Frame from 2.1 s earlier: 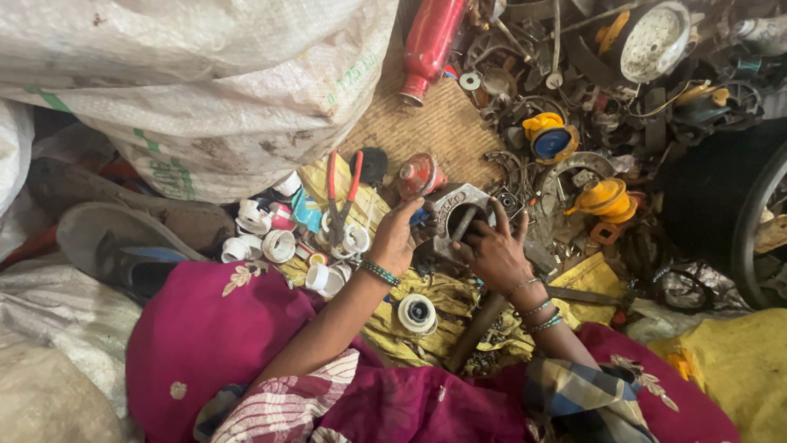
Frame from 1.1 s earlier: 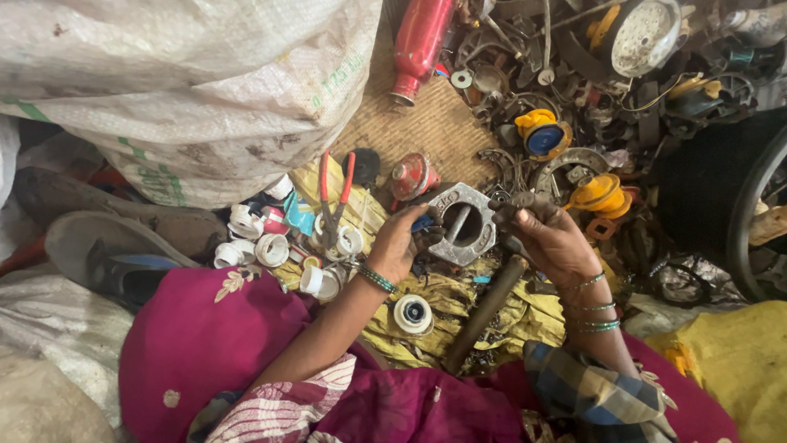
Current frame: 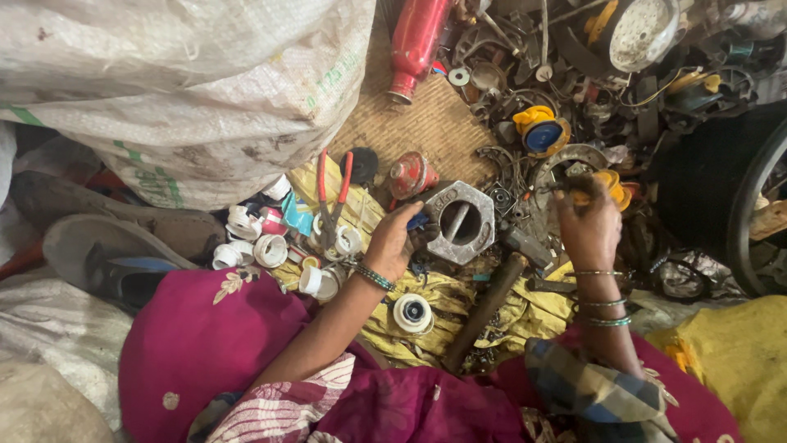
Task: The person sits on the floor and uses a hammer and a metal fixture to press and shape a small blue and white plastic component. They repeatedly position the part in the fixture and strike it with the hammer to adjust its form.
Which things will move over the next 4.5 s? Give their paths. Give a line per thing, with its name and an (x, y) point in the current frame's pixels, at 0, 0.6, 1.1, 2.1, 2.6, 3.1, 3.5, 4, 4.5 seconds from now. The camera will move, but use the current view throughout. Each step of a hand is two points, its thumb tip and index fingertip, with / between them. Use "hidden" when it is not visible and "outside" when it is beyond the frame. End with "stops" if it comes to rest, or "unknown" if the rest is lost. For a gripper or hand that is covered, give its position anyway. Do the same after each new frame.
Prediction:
right hand: (555, 196)/(561, 186) (453, 279)/(458, 235) (438, 272)/(448, 237) (481, 233)/(476, 222) (480, 230)/(468, 207) (453, 273)/(459, 236) (436, 272)/(445, 230) (436, 269)/(448, 232) (431, 269)/(451, 236)

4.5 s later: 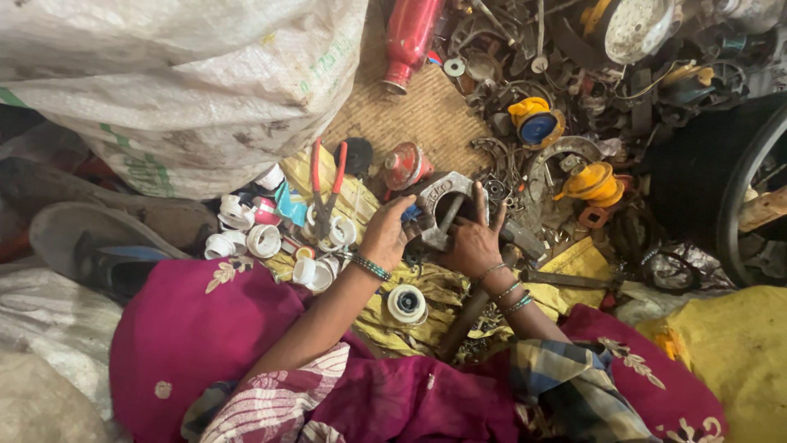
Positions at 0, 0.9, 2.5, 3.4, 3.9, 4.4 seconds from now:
right hand: (426, 259)/(446, 227) (482, 244)/(486, 209) (564, 273)/(578, 229) (552, 282)/(557, 234) (537, 283)/(548, 238) (540, 282)/(544, 242)

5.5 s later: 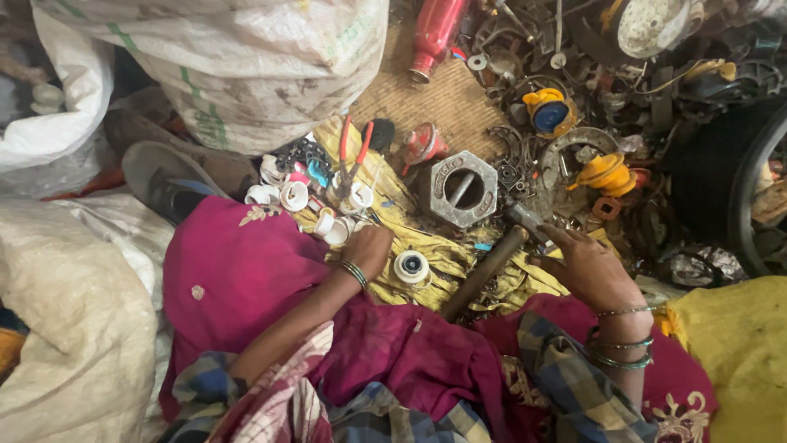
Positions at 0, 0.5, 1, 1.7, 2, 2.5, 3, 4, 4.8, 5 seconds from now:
blue and white plastic component: (411, 267) (411, 267) (411, 267) (414, 269) (467, 210) (478, 205) (485, 219) (470, 225) (481, 212) (494, 216)
left hand: (386, 243)/(386, 244) (309, 217)/(309, 208) unknown
right hand: (532, 261)/(543, 224) (539, 263)/(547, 226) (534, 262)/(541, 229) (534, 262)/(544, 228) (530, 227)/(539, 204) (528, 210)/(481, 211) (515, 229)/(496, 227) (510, 213)/(485, 200) (503, 223)/(487, 210) (525, 220)/(494, 213)

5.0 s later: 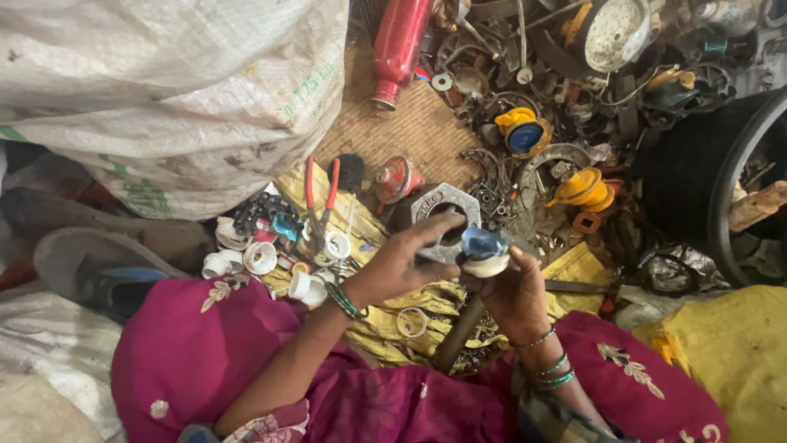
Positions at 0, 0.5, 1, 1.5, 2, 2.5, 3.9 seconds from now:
blue and white plastic component: (483, 252) (457, 268) (456, 270) (450, 265) (461, 261) (461, 258) (465, 247)
left hand: (458, 275)/(462, 218) (469, 289)/(471, 234) (470, 285)/(455, 252) (467, 269)/(448, 256) (470, 266)/(460, 238) (475, 267)/(466, 230) (459, 265)/(448, 244)
right hand: (514, 249)/(480, 242) (485, 254)/(458, 258) (478, 257)/(454, 270) (465, 258)/(454, 271) (484, 250)/(467, 251) (486, 248)/(466, 260) (494, 229)/(463, 238)

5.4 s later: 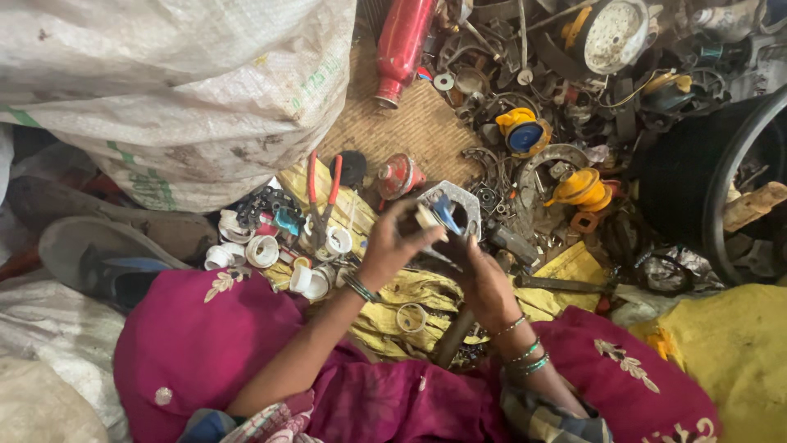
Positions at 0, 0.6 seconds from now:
blue and white plastic component: (438, 218) (420, 206)
left hand: (439, 232)/(423, 200) (421, 217)/(415, 184)
right hand: (475, 242)/(444, 237) (502, 297)/(501, 281)

